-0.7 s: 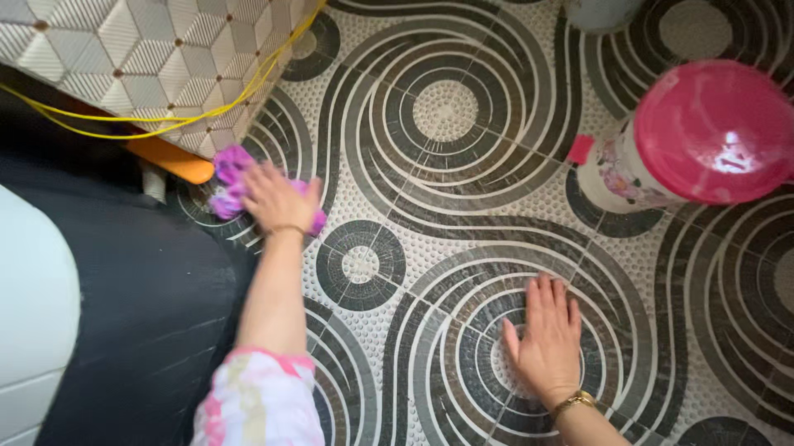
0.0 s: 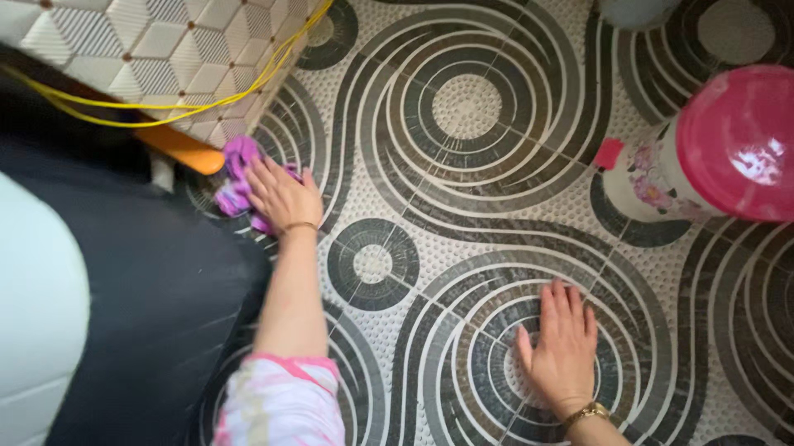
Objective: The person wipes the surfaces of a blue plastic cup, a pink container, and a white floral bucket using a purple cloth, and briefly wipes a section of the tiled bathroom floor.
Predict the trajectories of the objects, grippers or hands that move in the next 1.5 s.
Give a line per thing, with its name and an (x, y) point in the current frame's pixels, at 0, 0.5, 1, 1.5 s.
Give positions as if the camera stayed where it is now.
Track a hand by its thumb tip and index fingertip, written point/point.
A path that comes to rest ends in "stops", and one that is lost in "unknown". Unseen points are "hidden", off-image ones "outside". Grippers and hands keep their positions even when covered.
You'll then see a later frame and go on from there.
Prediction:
purple cloth: (246, 183) (321, 301) (551, 438) (672, 385)
left hand: (312, 171)/(267, 158) (400, 315)/(359, 282) outside/(571, 443) outside/(698, 407)
right hand: (521, 330)/(549, 287) (520, 331)/(545, 289) (633, 413)/(660, 379) outside

